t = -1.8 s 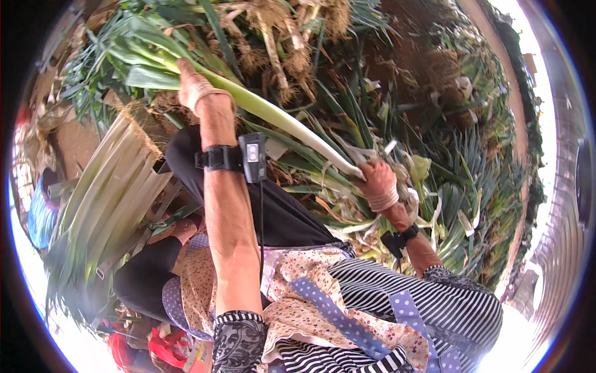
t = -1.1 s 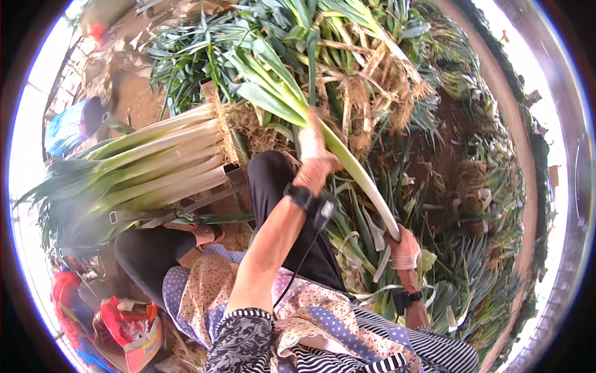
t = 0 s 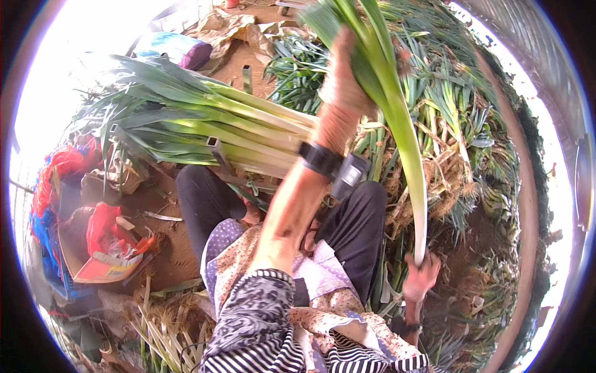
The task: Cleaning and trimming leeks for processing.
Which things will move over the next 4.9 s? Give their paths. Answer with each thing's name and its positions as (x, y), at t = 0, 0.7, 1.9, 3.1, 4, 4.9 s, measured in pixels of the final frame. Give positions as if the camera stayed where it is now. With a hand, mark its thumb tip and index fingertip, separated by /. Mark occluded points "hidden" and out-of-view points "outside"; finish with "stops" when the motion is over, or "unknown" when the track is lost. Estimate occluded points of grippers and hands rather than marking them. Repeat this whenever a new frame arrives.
long leek with white stalk: (399, 117) (201, 134) (197, 144) (229, 153) (180, 137) (235, 134)
long green leek leaf: hidden hidden (131, 154) (121, 77) hidden hidden
left hand: (343, 26)/(385, 35) (147, 124)/(149, 131) (160, 157)/(170, 158) (146, 141)/(142, 129) (129, 131)/(131, 130) (172, 112)/(155, 102)
right hand: (408, 258)/(425, 251) (319, 172)/(321, 162) (329, 179)/(332, 170) (324, 173)/(327, 168) (333, 177)/(337, 168) (332, 168)/(333, 166)

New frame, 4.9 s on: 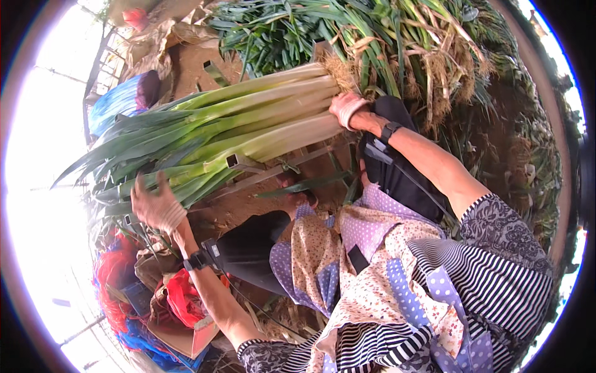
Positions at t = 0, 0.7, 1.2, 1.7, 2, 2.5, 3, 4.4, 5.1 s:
long leek with white stalk: (240, 149) (240, 163) stops
leek with bushy roots: hidden hidden hidden hidden hidden hidden hidden (385, 69) (355, 78)
left hand: (162, 170)/(139, 175) (206, 165)/(193, 167) (216, 152)/(206, 134) (214, 156)/(205, 137) (219, 151)/(206, 135) (202, 147)/(186, 131) (197, 123)/(183, 114) (151, 145)/(140, 146) (410, 67)/(416, 78)
right hand: (344, 109)/(344, 107) (328, 133)/(325, 122) (312, 107)/(313, 103) (311, 113)/(313, 105) (313, 117)/(313, 109) (313, 119)/(312, 103) (311, 120)/(310, 104) (296, 99)/(296, 90) (377, 126)/(381, 126)

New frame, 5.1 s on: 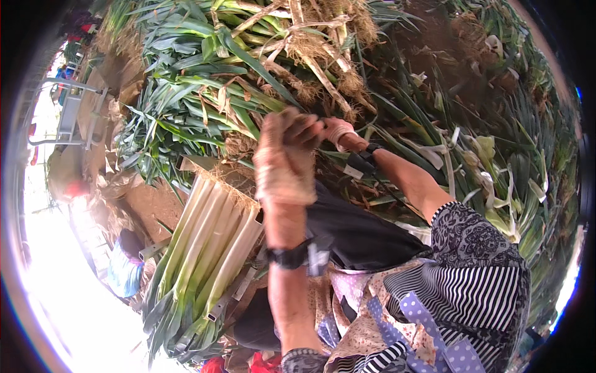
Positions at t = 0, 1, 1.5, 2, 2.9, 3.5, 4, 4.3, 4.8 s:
leek with bushy roots: (265, 103) (313, 90) (295, 87) (265, 29) (289, 102) (323, 110) (324, 112) (298, 118) (273, 119)
left hand: (267, 119)/(289, 114) (341, 97)/(345, 93) (288, 88)/(292, 86) (341, 106)/(347, 105) (281, 79)/(298, 85) (312, 80)/(327, 94) (306, 83)/(322, 96) (270, 92)/(279, 102) (246, 94)/(248, 106)
right hand: (320, 133)/(325, 127) (407, 144)/(420, 126) (369, 153)/(381, 135) (331, 88)/(342, 72) (365, 157)/(364, 147) (411, 190)/(412, 188) (414, 184)/(415, 183) (421, 179)/(412, 171) (386, 157)/(389, 145)

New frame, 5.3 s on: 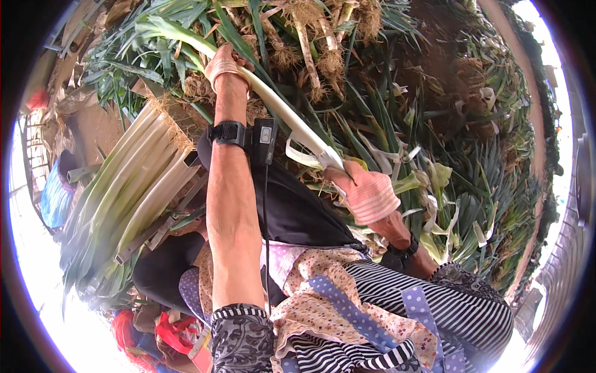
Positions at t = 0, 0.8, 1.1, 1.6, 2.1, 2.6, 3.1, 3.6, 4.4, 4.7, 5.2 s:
leek with bushy roots: (244, 75) (249, 67) (243, 60) (255, 53) (234, 61) (252, 65) (259, 70) (269, 58) (274, 53) (267, 49) (252, 53)
left hand: (228, 41)/(228, 49) (220, 31)/(231, 37) (205, 33)/(223, 29) (229, 23)/(259, 20) (213, 28)/(252, 32) (194, 39)/(224, 35) (221, 36)/(242, 44) (228, 34)/(240, 44) (232, 26)/(249, 33) (276, 30)/(271, 38) (224, 26)/(237, 32)
right hand: (333, 180)/(342, 173) (365, 117)/(356, 101) (337, 173)/(336, 162) (389, 137)/(397, 120) (302, 104)/(305, 106) (398, 131)/(398, 121) (359, 160)/(369, 158) (432, 171)/(444, 150) (360, 112)/(361, 110) (338, 135)/(356, 114) (375, 162)/(370, 166)

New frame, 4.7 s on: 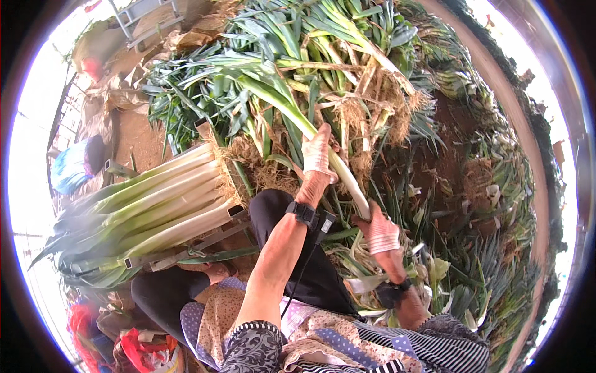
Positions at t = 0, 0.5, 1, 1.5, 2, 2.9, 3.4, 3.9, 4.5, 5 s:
leek with bushy roots: (315, 137) (305, 141) (332, 152) (349, 195) (378, 228) (341, 206) (365, 243) (375, 233) (176, 188) (110, 233)
left hand: (327, 124)/(321, 129) (290, 109)/(297, 117) (323, 118)/(317, 118) (343, 161)/(350, 172) (360, 204)/(381, 236) (328, 167)/(348, 177) (316, 185)/(360, 205) (346, 199)/(383, 221) (145, 124)/(169, 129) (83, 222)/(93, 224)
right hand: (355, 221)/(372, 206) (381, 249)/(375, 252) (375, 182)/(382, 169) (361, 201)/(361, 193) (370, 174)/(387, 136) (420, 223)/(425, 219) (366, 163)/(349, 158) (426, 93)/(425, 82) (353, 231)/(361, 208) (214, 182)/(210, 171)

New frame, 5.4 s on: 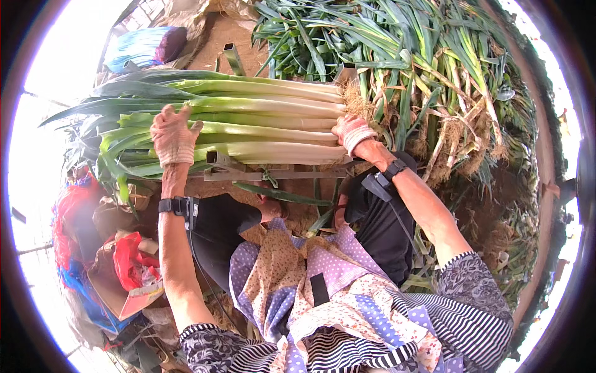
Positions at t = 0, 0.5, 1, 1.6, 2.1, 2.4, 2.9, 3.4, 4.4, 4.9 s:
leek with bushy roots: (233, 130) (270, 123) stops
leek with dry brown skin: (475, 79) (475, 79) (475, 79) (476, 78) (462, 122) (444, 147) (448, 150) (453, 145) (434, 154) (450, 157)
left hand: (193, 122)/(181, 116) (200, 118)/(189, 99) (261, 72)/(260, 67) (434, 157)/(430, 160) (429, 131)/(424, 132) (438, 145)/(432, 150) (435, 138)/(432, 138) (426, 144)/(424, 158) (443, 122)/(446, 129) (451, 135)/(460, 152)
right hand: (341, 136)/(340, 132) (335, 132)/(338, 127) (471, 154)/(469, 153) (478, 127)/(486, 131) (437, 174)/(443, 177) (429, 220)/(438, 221) (435, 221)/(435, 219) (436, 229)/(449, 228) (415, 210)/(417, 212) (444, 199)/(458, 175)

